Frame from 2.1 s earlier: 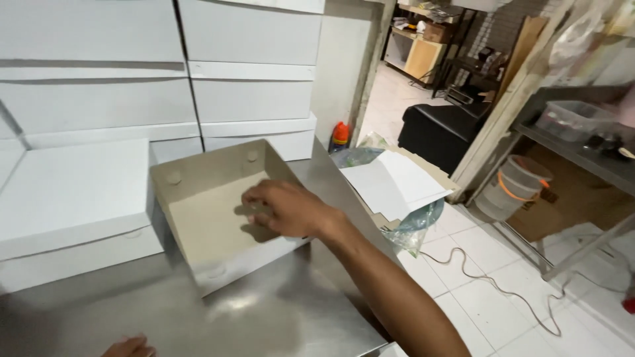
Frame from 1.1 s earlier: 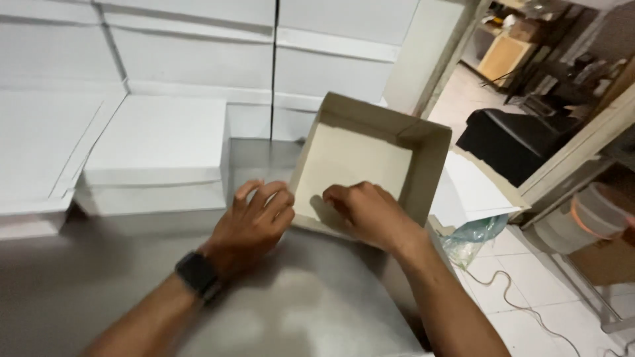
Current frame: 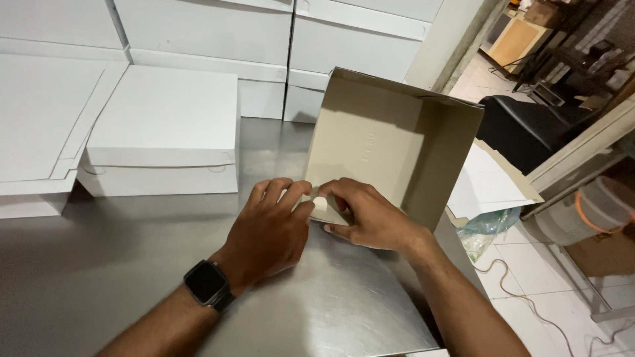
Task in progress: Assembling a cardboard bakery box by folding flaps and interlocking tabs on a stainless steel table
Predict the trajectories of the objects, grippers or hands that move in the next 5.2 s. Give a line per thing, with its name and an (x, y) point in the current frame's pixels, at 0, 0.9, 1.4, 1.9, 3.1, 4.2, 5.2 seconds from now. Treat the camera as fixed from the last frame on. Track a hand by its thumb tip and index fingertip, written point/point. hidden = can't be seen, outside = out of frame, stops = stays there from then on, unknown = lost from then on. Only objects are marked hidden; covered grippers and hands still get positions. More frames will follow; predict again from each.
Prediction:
open white cardboard box with brown interior: (387, 154) (371, 126) (364, 137) (356, 134) (316, 151) (319, 147) (329, 152)
left hand: (303, 221)/(307, 215) (329, 176)/(328, 182) (340, 162)/(330, 178) (347, 168)/(336, 177) (374, 183)/(356, 193) (362, 193)/(346, 196) (358, 196)/(345, 197)
right hand: (327, 229)/(322, 205) (352, 192)/(339, 168) (364, 169)/(374, 167) (363, 176)/(363, 169) (372, 184)/(384, 192) (363, 197)/(370, 218) (362, 199)/(371, 225)

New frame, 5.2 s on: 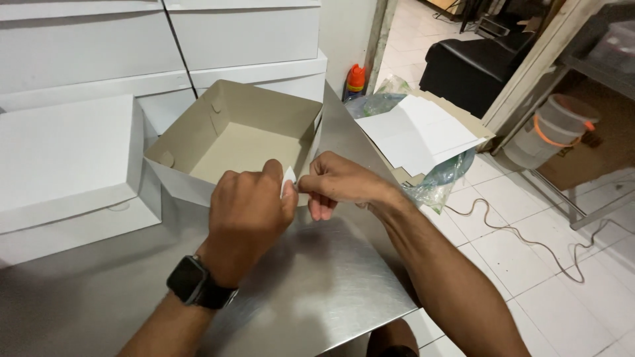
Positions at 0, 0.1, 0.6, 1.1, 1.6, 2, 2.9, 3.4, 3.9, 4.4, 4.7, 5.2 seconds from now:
open white cardboard box with brown interior: (241, 149) (240, 148) (231, 149) (233, 147) (219, 156) (228, 147) stops
left hand: (287, 185)/(273, 190) (288, 186)/(272, 193) (284, 182)/(276, 193) (279, 177)/(275, 188) (281, 203)/(281, 195) (282, 186)/(282, 176) (277, 177)/(268, 182) (271, 182)/(264, 183) (267, 183)/(263, 187) (267, 186)/(256, 188) (265, 183)/(255, 187) (268, 190)/(261, 188)
right hand: (289, 188)/(308, 212) (288, 188)/(306, 212) (281, 189)/(297, 210) (284, 188)/(297, 211) (292, 184)/(303, 200) (289, 182)/(296, 199) (288, 181)/(293, 201) (281, 188)/(287, 209) (282, 193)/(291, 217) stops

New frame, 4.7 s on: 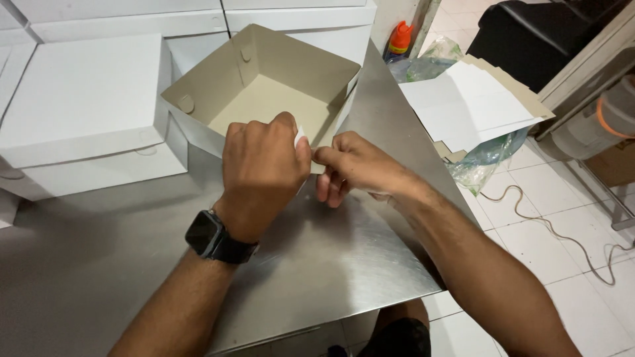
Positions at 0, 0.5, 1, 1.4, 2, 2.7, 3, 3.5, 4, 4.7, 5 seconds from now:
open white cardboard box with brown interior: (264, 97) (266, 99) (263, 94) (260, 95) (260, 98) (263, 102) (259, 99) (260, 107) (270, 110) (277, 117) (267, 122)
left hand: (301, 143)/(289, 146) (304, 150)/(296, 148) (302, 166)/(303, 147) (297, 163)/(298, 151) (298, 165)/(301, 154) (297, 149)/(291, 151) (300, 146)/(293, 140) (315, 147)/(298, 151) (284, 158)/(273, 184) (348, 110)/(341, 121) (350, 116)/(349, 128)
right hand: (311, 158)/(318, 181) (314, 158)/(322, 184) (321, 156)/(330, 181) (318, 156)/(324, 181) (318, 164)/(330, 192) (313, 171)/(330, 204) (313, 164)/(332, 197) (332, 166)/(347, 174) (400, 97)/(411, 103) (370, 116)/(374, 144) (356, 106)/(366, 139)

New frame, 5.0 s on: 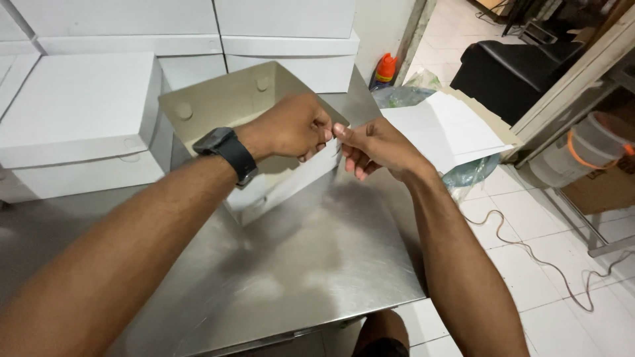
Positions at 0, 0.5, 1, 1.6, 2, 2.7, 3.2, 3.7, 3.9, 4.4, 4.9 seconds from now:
open white cardboard box with brown interior: (253, 137) (247, 148) (251, 147) (248, 147) (246, 149) (246, 150) (247, 148) (247, 149) (244, 149) (239, 147) (238, 150)
left hand: (330, 135)/(329, 145) (336, 135)/(328, 147) (341, 138)/(326, 145) (339, 128)/(329, 141) (334, 135)/(329, 145) (331, 144)/(325, 148) (329, 135)/(324, 142) (329, 139)/(333, 142) (326, 132)/(327, 136) (324, 125)/(316, 138) (326, 136)/(317, 140)
right hand: (334, 126)/(344, 156) (343, 140)/(341, 154) (345, 141)/(341, 155) (340, 139)/(337, 152) (346, 142)/(343, 157) (340, 143)/(340, 160) (336, 139)/(337, 153) (337, 140)/(338, 158) (336, 140)/(336, 157) (330, 135)/(329, 147) (336, 141)/(335, 157)

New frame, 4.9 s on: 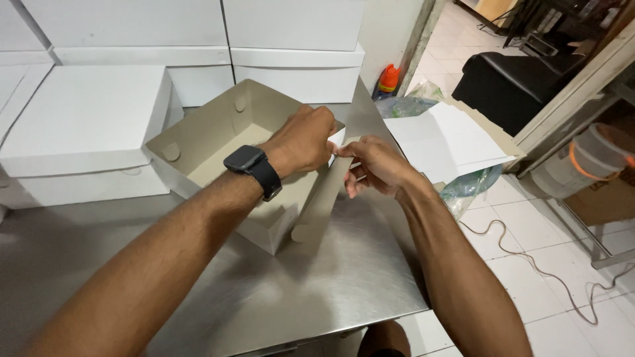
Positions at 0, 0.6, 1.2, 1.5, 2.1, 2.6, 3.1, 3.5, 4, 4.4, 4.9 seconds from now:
open white cardboard box with brown interior: (246, 162) (241, 168) (236, 171) (239, 167) (233, 173) (240, 172) (302, 163) (326, 190) (336, 209) (343, 214) (318, 194)
left hand: (330, 147)/(321, 151) (323, 152)/(317, 154) (323, 149)/(330, 148) (329, 139)/(314, 149) (324, 129)/(309, 141) (324, 136)/(312, 152) (231, 194)/(227, 164) (257, 305)/(262, 221) (283, 242)/(267, 244) (319, 304)/(318, 313) (364, 334)/(368, 337)
right hand: (340, 152)/(339, 168) (334, 153)/(335, 166) (332, 154)/(331, 169) (328, 147)/(326, 158) (330, 153)/(327, 161) (342, 156)/(340, 168) (394, 116)/(385, 132) (541, 112)/(545, 114) (444, 332)/(452, 332) (374, 319)/(376, 303) (391, 304)/(376, 276)

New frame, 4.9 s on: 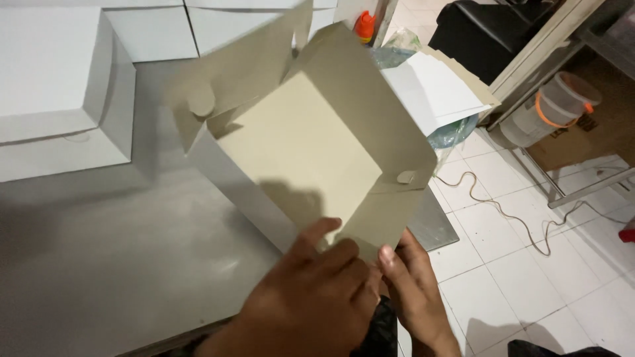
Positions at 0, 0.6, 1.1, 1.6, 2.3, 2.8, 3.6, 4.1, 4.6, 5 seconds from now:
open white cardboard box with brown interior: (303, 144) (286, 144) (274, 176) (282, 167) (332, 86) (309, 91) (299, 97) (295, 108) (322, 110) (333, 109)
left hand: (361, 280)/(364, 283) (351, 269)/(326, 293) (341, 270)/(331, 286) (373, 262)/(352, 276) (332, 234)/(336, 220) (320, 201)/(310, 219) (323, 202)/(316, 212) (332, 218)/(334, 216) (324, 213)/(322, 218) (331, 212)/(338, 221)
right hand: (384, 250)/(367, 225) (377, 232)/(357, 213) (358, 273)/(353, 248) (368, 254)/(367, 273) (339, 222)/(335, 221) (331, 210)/(320, 205) (331, 229)/(340, 238) (353, 221)/(348, 237) (348, 222)/(344, 233) (353, 216)/(342, 225)

